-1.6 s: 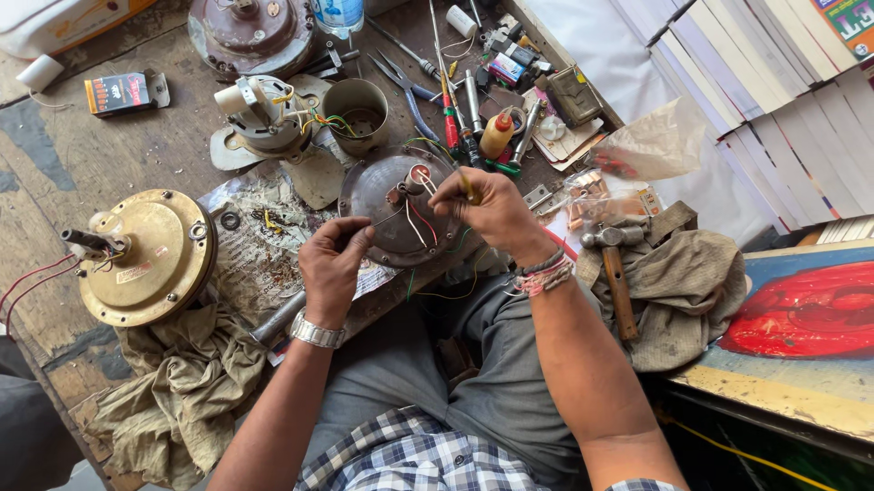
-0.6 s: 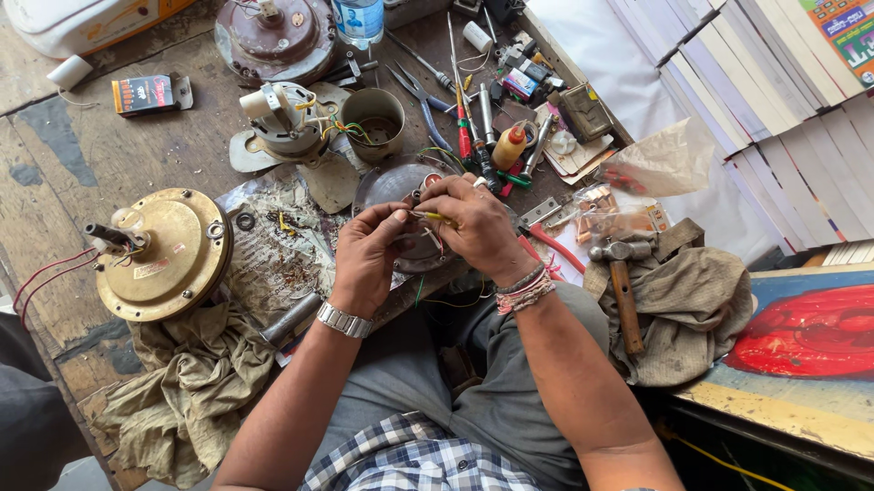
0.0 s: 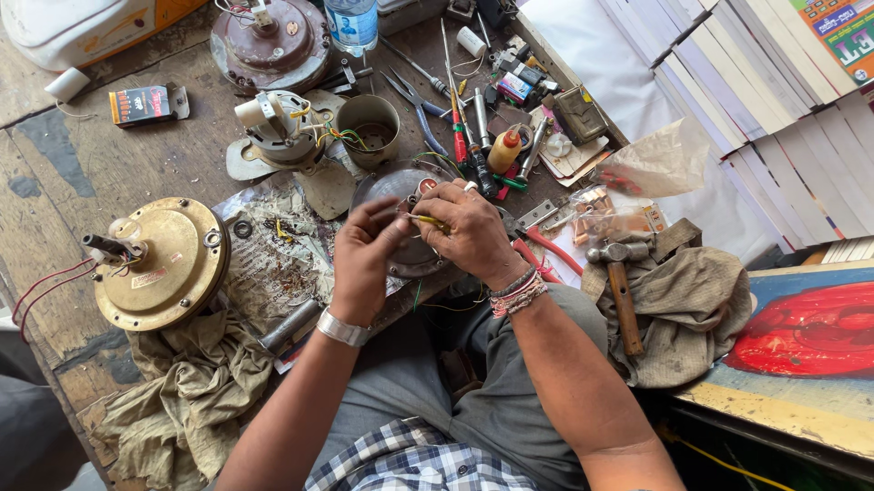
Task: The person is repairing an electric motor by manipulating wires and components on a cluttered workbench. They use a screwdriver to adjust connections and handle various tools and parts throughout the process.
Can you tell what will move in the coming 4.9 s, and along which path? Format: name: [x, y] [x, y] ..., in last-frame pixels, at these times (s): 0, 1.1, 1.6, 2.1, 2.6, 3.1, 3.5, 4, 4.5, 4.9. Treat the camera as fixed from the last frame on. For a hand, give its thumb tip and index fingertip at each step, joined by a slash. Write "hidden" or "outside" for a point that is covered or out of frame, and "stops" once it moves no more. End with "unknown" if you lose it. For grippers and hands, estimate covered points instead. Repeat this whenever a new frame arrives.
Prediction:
left hand: [402, 223]/[397, 200] [401, 222]/[403, 204] [405, 226]/[398, 207] [397, 221]/[403, 214] [401, 227]/[400, 203] [401, 227]/[403, 213] [405, 227]/[405, 215] [405, 222]/[404, 222] [403, 231]/[401, 218] [401, 234]/[397, 227]

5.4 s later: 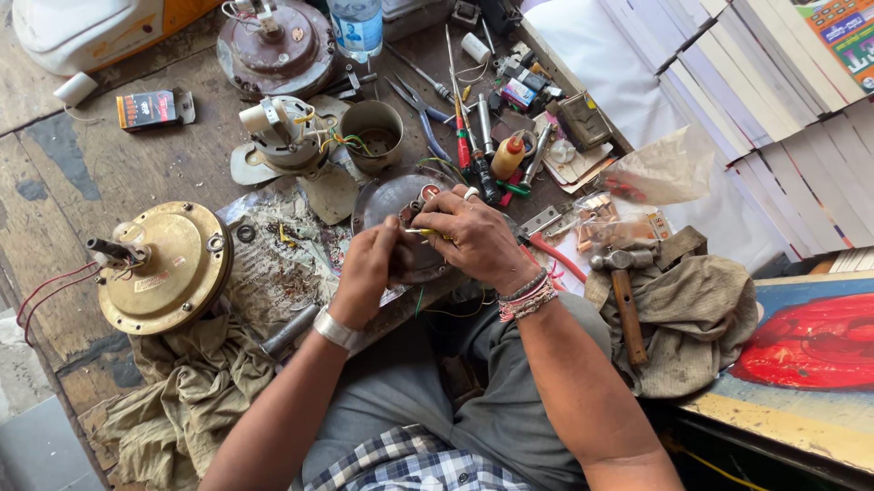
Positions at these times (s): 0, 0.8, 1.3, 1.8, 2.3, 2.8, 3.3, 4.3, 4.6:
small yellow-handled screwdriver: [426, 232] [428, 227] [428, 224] [474, 210] [437, 234] [446, 209] [426, 232] [428, 224] [428, 222]
left hand: [402, 232]/[406, 233] [401, 229]/[397, 231] [406, 230]/[401, 222] [380, 233]/[392, 241] [428, 251]/[433, 249] [405, 255]/[407, 235] [403, 250]/[403, 244] [386, 253]/[395, 245] [403, 257]/[410, 258]
right hand: [424, 236]/[416, 221] [423, 233]/[416, 220] [423, 229]/[416, 216] [445, 214]/[447, 199] [427, 240]/[421, 223] [420, 234]/[416, 227] [413, 244]/[408, 232] stops

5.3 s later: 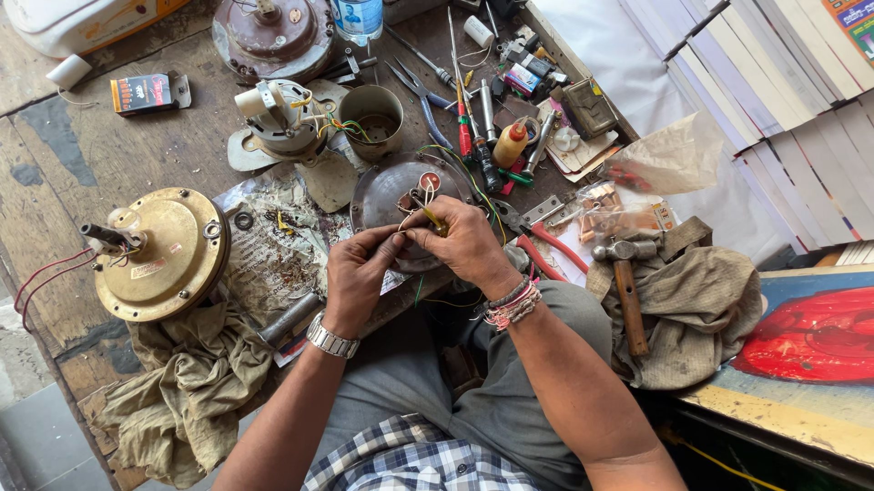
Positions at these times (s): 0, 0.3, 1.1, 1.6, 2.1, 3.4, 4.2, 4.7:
small yellow-handled screwdriver: [430, 215] [426, 222] [424, 225] [423, 225] [420, 219] [437, 219] [438, 221] [452, 209]
left hand: [400, 239]/[407, 226] [401, 241]/[399, 231] [394, 237]/[397, 231] [399, 244]/[394, 234] [404, 248]/[393, 234] [404, 237]/[403, 223] [417, 202]/[414, 197] [397, 228]/[428, 164]
right hand: [411, 233]/[409, 222] [410, 234]/[404, 214] [413, 236]/[411, 224] [414, 236]/[412, 225] [413, 232]/[411, 221] [419, 229]/[420, 219] [435, 228]/[441, 219] [432, 219]/[440, 212]

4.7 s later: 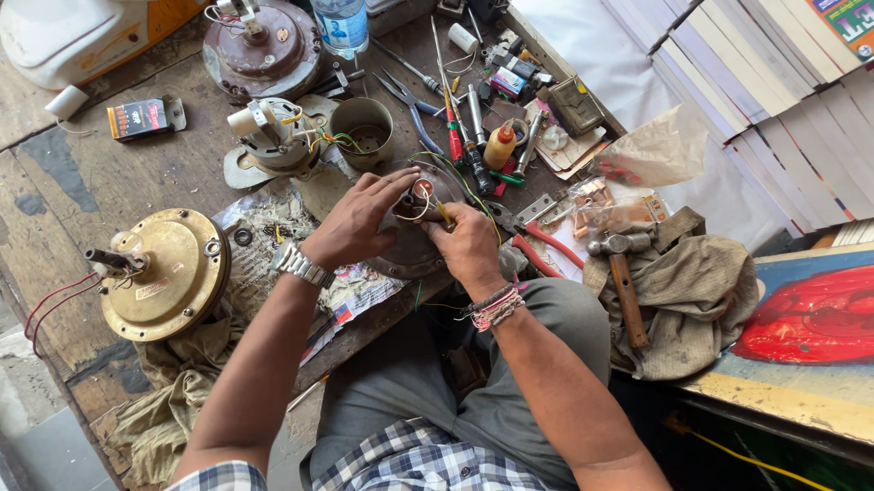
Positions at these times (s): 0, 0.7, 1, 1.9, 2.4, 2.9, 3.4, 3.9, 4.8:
dark grey-brown fan motor with wires: [407, 220] [413, 217] [413, 216] [411, 217] [411, 217] [412, 217] [409, 218] [410, 206] [415, 195]
small yellow-handled screwdriver: [444, 213] [457, 200] [450, 197] [450, 198] [450, 198] [450, 199] [447, 200] [461, 207] [444, 203]
left hand: [390, 235]/[416, 170] [406, 229]/[409, 155] [397, 228]/[415, 164] [400, 229]/[409, 166] [402, 230]/[409, 166] [400, 229]/[409, 165] [407, 229]/[406, 166] [408, 181]/[398, 145] [406, 164]/[392, 131]
right hand: [425, 224]/[432, 216] [429, 215]/[427, 206] [433, 213]/[430, 202] [428, 208]/[429, 203] [427, 208]/[430, 204] [426, 207]/[427, 204] [432, 214]/[433, 199] [459, 216]/[471, 195] [447, 204]/[451, 204]

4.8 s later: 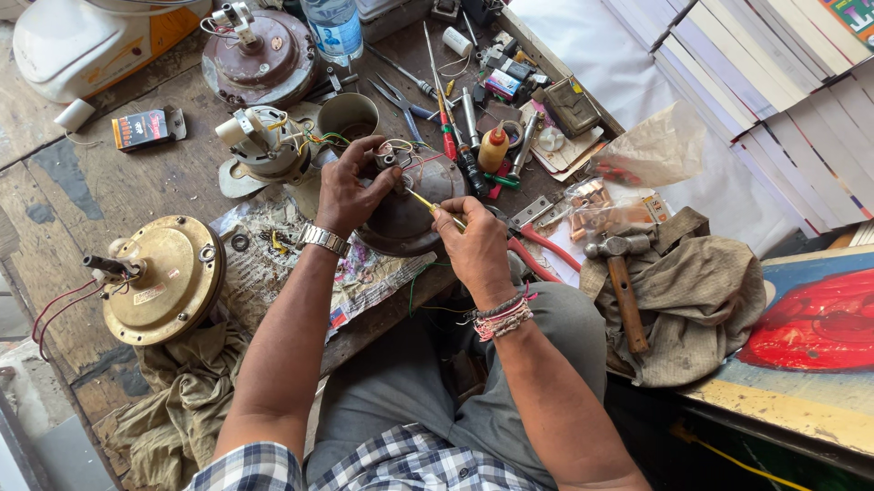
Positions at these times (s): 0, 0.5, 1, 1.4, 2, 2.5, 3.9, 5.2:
small yellow-handled screwdriver: [434, 209] [432, 209] [431, 209] [426, 204] [426, 180] [426, 189] [433, 178] [457, 200]
left hand: [396, 171]/[382, 138] [396, 170]/[380, 138] [396, 173]/[382, 139] [395, 176]/[379, 140] [396, 188]/[400, 143] [396, 188]/[400, 143] [394, 189]/[401, 143] [401, 187]/[394, 145]
right hand: [436, 209]/[442, 210] [435, 210]/[438, 215] [426, 215]/[438, 201] [432, 216]/[439, 202] [429, 191]/[426, 175] [422, 199]/[420, 181] [420, 185]/[423, 175] [449, 214]/[457, 190]

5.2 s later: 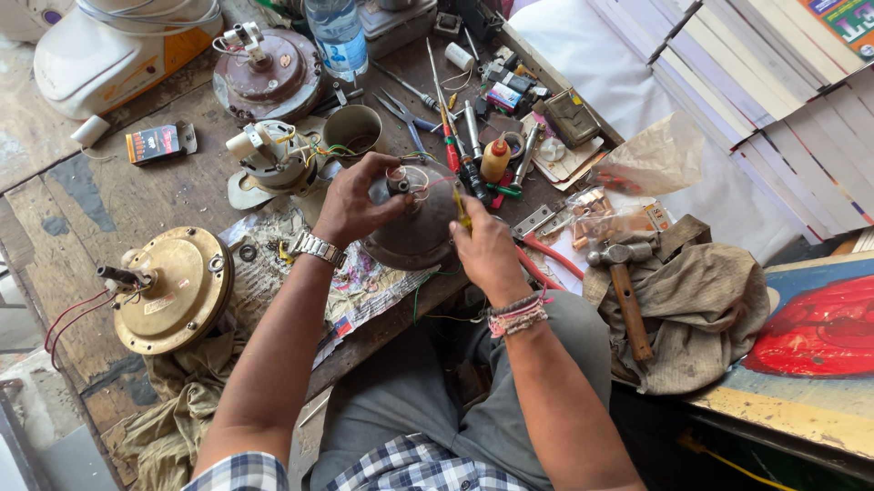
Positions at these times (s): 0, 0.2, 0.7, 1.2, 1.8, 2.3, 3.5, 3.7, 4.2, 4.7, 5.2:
small yellow-handled screwdriver: [460, 209] [440, 226] [442, 227] [444, 223] [443, 223] [438, 218] [444, 224] [438, 219] [443, 225] [442, 227] [435, 220]
left hand: [405, 196]/[398, 155] [410, 198]/[416, 156] [408, 194]/[410, 161] stops
right hand: [452, 222]/[460, 198] [443, 237]/[443, 216] [438, 234]/[442, 219] [437, 228]/[448, 214] [435, 229]/[445, 219] [437, 220]/[460, 226] [430, 221]/[455, 223] [434, 216]/[454, 231] [427, 226]/[453, 221] [435, 227]/[448, 227] [439, 224]/[432, 230]

